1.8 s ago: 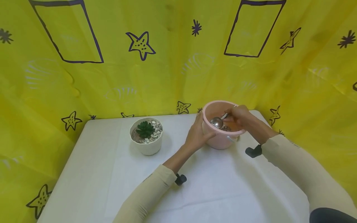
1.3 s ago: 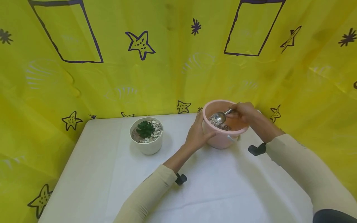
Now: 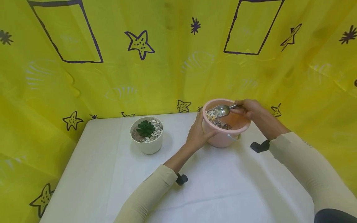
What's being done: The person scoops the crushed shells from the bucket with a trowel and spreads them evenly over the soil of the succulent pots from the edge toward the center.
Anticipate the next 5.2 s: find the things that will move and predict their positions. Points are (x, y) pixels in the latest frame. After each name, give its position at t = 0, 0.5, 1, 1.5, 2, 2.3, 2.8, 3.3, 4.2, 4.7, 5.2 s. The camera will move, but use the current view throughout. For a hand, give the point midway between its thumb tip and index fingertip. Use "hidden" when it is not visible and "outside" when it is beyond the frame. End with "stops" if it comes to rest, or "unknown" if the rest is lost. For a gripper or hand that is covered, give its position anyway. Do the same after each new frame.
metal scoop: (223, 110) (228, 108) (232, 108) (231, 108) (227, 105) (218, 100) (193, 98) (176, 106) (174, 110) stops
left hand: (215, 119) (215, 119) (212, 121) (179, 122) (148, 127) (144, 131) (144, 135) (145, 134) (146, 135) (145, 135) (146, 137)
right hand: (238, 103) (243, 100) (248, 102) (248, 101) (243, 98) (235, 94) (210, 91) (191, 97) (188, 99) stops

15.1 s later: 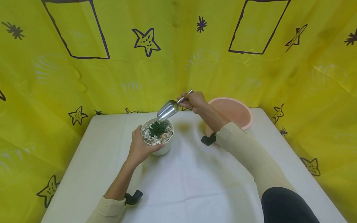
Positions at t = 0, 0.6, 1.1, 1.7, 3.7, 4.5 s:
metal scoop: (171, 108) (189, 101) (228, 98) (226, 108) (222, 112) (224, 115)
right hand: (185, 94) (204, 85) (244, 83) (238, 95) (235, 103) (232, 104)

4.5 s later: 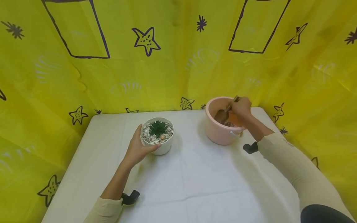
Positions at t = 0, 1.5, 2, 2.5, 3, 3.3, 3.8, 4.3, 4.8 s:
metal scoop: (224, 114) (221, 116) (222, 111) (225, 108) (230, 105) (230, 104) (218, 99) (196, 101) (183, 106)
right hand: (232, 103) (231, 107) (236, 102) (241, 100) (247, 98) (247, 97) (235, 93) (212, 93) (197, 96)

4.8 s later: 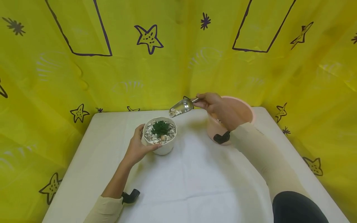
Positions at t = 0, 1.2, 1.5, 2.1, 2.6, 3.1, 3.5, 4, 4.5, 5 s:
metal scoop: (185, 105) (178, 108) (176, 107) (171, 107) (173, 104) (180, 100) (196, 95) (226, 90) (236, 110) (228, 119)
right hand: (199, 95) (191, 95) (189, 94) (185, 93) (187, 91) (196, 86) (214, 81) (244, 75) (247, 94) (232, 109)

